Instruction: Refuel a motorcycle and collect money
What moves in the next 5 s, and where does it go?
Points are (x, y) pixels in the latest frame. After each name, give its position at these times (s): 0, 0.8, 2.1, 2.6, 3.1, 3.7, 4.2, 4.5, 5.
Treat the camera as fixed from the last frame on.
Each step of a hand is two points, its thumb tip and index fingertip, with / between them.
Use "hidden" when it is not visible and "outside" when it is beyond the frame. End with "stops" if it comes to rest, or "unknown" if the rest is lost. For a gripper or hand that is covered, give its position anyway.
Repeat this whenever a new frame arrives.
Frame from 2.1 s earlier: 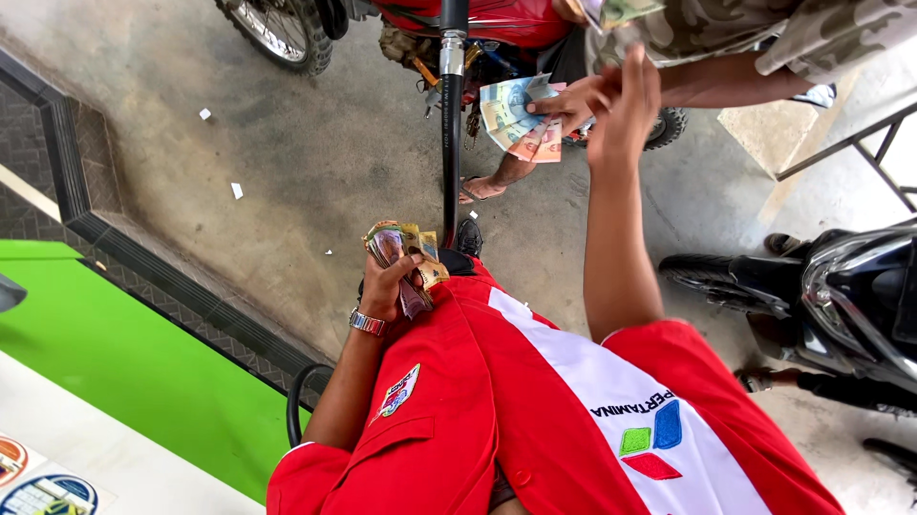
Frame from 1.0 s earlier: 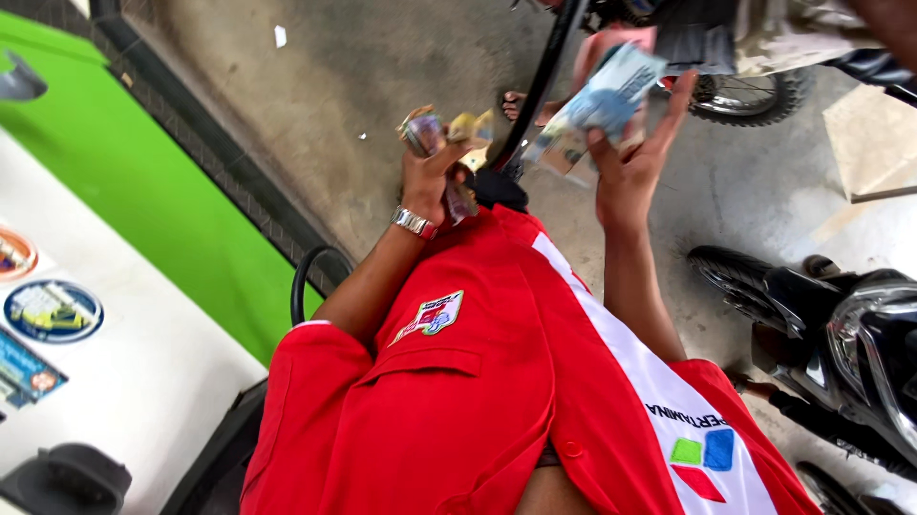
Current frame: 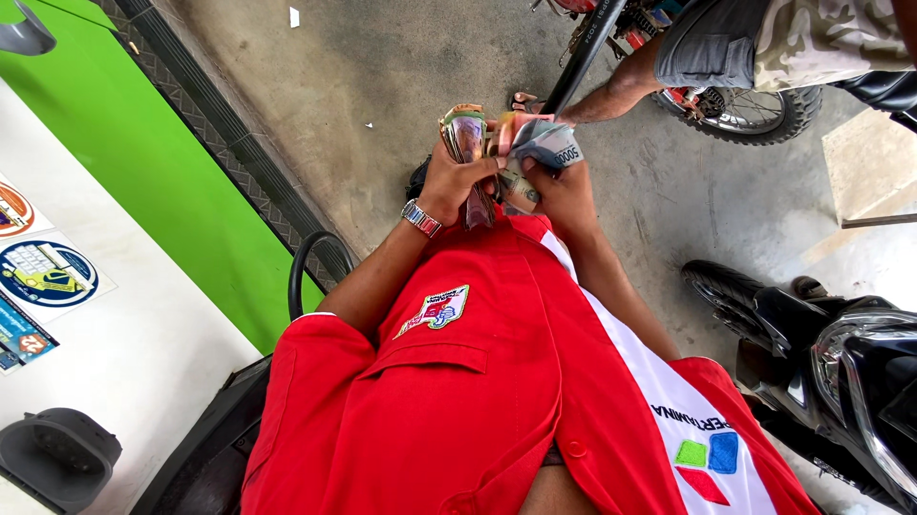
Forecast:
thick wad of folded banknotes: (466, 146) (470, 146) (446, 122) (436, 131) (422, 124) (426, 138) (399, 177) (447, 187) (455, 182)
blue 50,000 rupiah banknotes: (539, 150) (519, 156) (563, 85) (452, 125) (469, 143) (497, 135) (434, 212) hidden hidden
pink 100,000 rupiah banknotes: (519, 127) (538, 111) (543, 42) (449, 88) (377, 124) (411, 138) (400, 162) (432, 180) (445, 176)
left hand: (512, 163)/(502, 138) (494, 161)/(487, 163) (456, 113)/(459, 115) (470, 126)/(471, 122) (477, 126)/(461, 117) (427, 155)/(420, 152) (409, 203)/(404, 198) (434, 194)/(437, 178) (448, 193)/(441, 182)
right hand: (512, 160)/(519, 147) (516, 160)/(523, 150) (555, 108)/(559, 89) (466, 141)/(491, 113) (473, 137)/(484, 133) (498, 143)/(497, 134) (469, 222)/(462, 221) (464, 229)/(456, 230) (473, 219)/(461, 216)

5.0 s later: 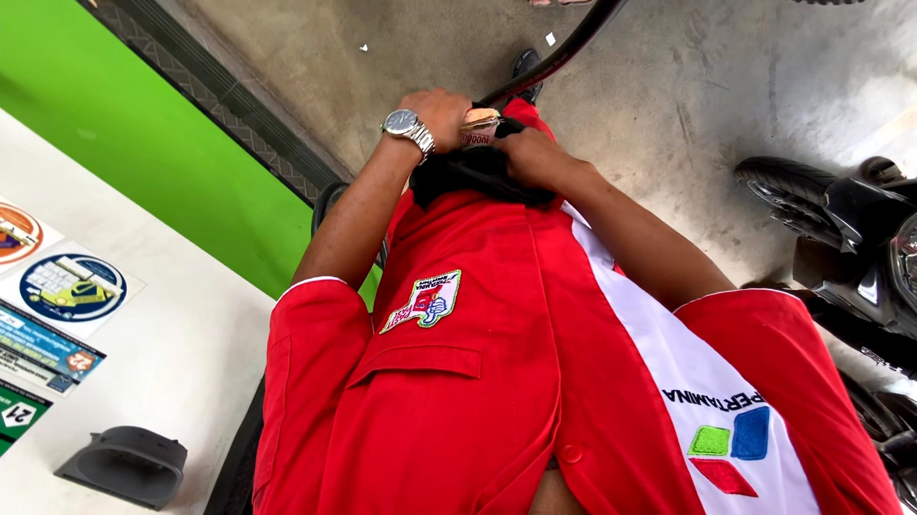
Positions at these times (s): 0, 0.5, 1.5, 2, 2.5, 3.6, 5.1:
thick wad of folded banknotes: (480, 123) (483, 131) (477, 124) (448, 47) (436, 56) (453, 123) (479, 133)
pink 100,000 rupiah banknotes: (479, 139) hidden hidden (492, 55) (511, 70) (484, 177) hidden
left hand: (473, 137)/(463, 124) (467, 148)/(477, 127) (468, 152)/(460, 127) (511, 74)/(496, 46) (484, 68)/(473, 53) (457, 147)/(442, 123) (472, 148)/(474, 140)
right hand: (504, 164)/(490, 161) (491, 155)/(489, 149) (510, 153)/(512, 142) (502, 78)/(490, 48) (524, 67)/(520, 56) (514, 175)/(496, 164) (506, 151)/(510, 138)

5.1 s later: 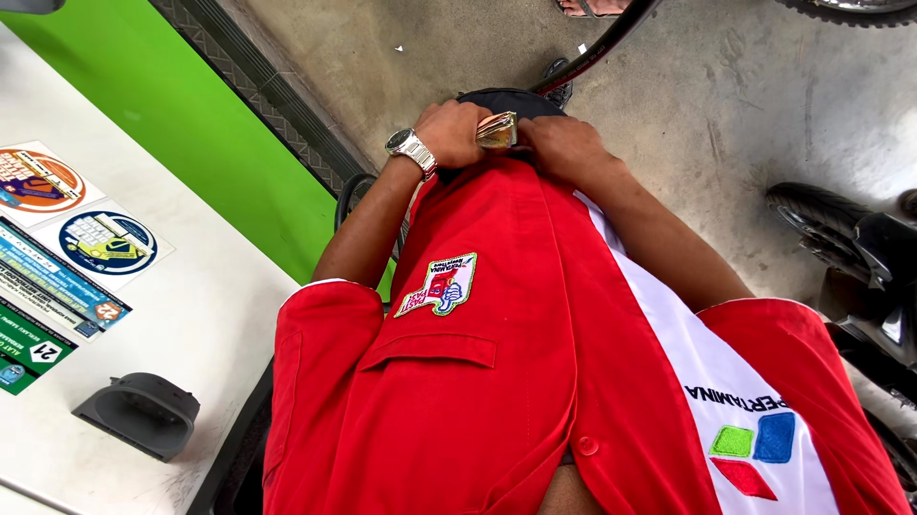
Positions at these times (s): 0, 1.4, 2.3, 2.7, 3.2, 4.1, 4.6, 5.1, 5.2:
thick wad of folded banknotes: (496, 130) (452, 98) (497, 175) (448, 108) (411, 89) (364, 149) outside (618, 3) (620, 4)
left hand: (487, 144)/(491, 137) (480, 130)/(476, 120) (483, 183)/(485, 165) (467, 131)/(455, 113) (440, 83)/(420, 85) (400, 143)/(380, 149) (654, 16)/(633, 11) (648, 25)/outside (649, 25)/(645, 0)
right hand: (522, 151)/(527, 138) (548, 150)/(539, 150) (484, 134)/(477, 83) (497, 137)/(489, 106) (503, 118)/(502, 91) outside outside outside outside

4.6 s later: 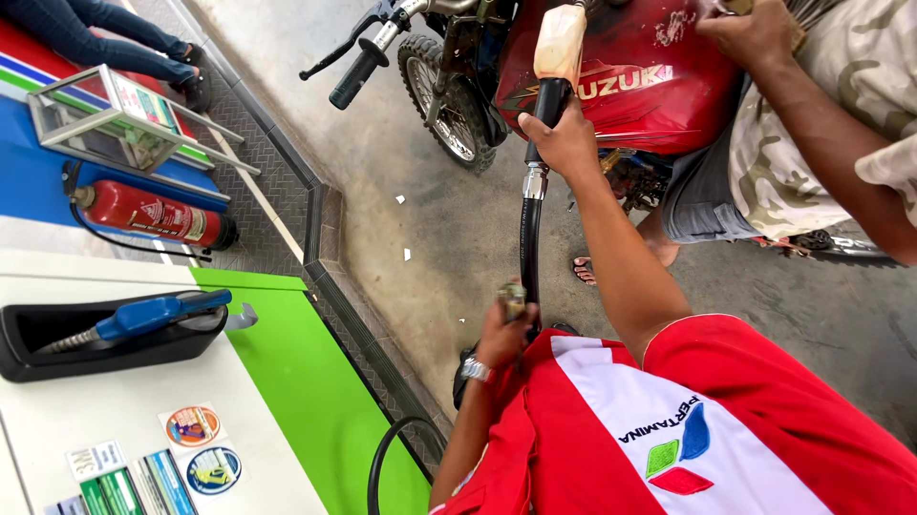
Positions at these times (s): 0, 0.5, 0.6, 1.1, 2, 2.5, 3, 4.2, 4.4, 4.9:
black and cream fuel nozzle with hose: (553, 93) (549, 100) (548, 99) (546, 106) (546, 103) (547, 101) (550, 108) (545, 112) stops
left hand: (534, 309)/(523, 306) (541, 312)/(538, 295) (542, 312)/(538, 298) (549, 318)/(539, 306) (541, 319)/(530, 311) (537, 318)/(529, 310) (540, 319)/(540, 313) stops
right hand: (523, 115)/(554, 101) (522, 114)/(539, 112) (522, 114)/(539, 109) (520, 118)/(540, 131) unknown

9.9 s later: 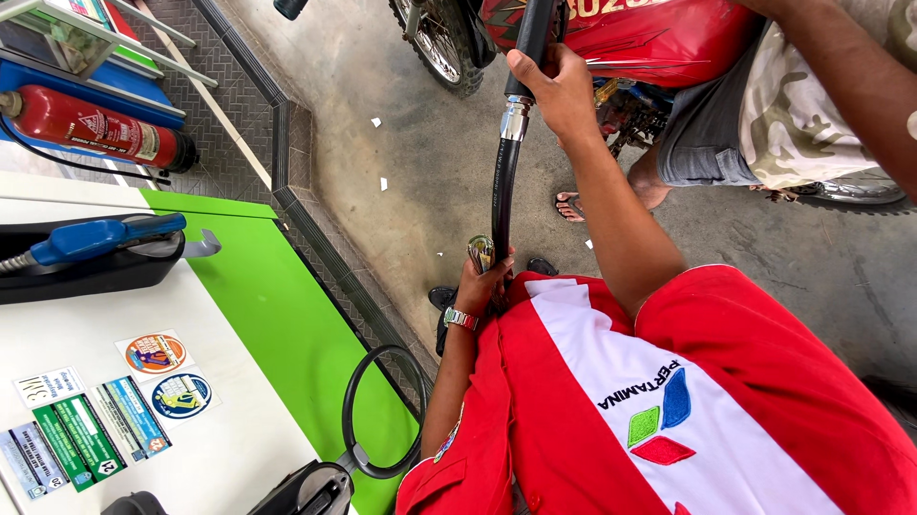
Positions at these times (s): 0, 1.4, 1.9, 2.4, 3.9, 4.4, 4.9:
black and cream fuel nozzle with hose: (536, 26) (541, 23) hidden hidden (560, 6) outside outside
left hand: (509, 260)/(513, 253) (518, 264)/(511, 250) (520, 265)/(518, 261) (517, 258)/(513, 256) (499, 268)/(488, 262) (482, 274)/(480, 258) (476, 278)/(478, 259)

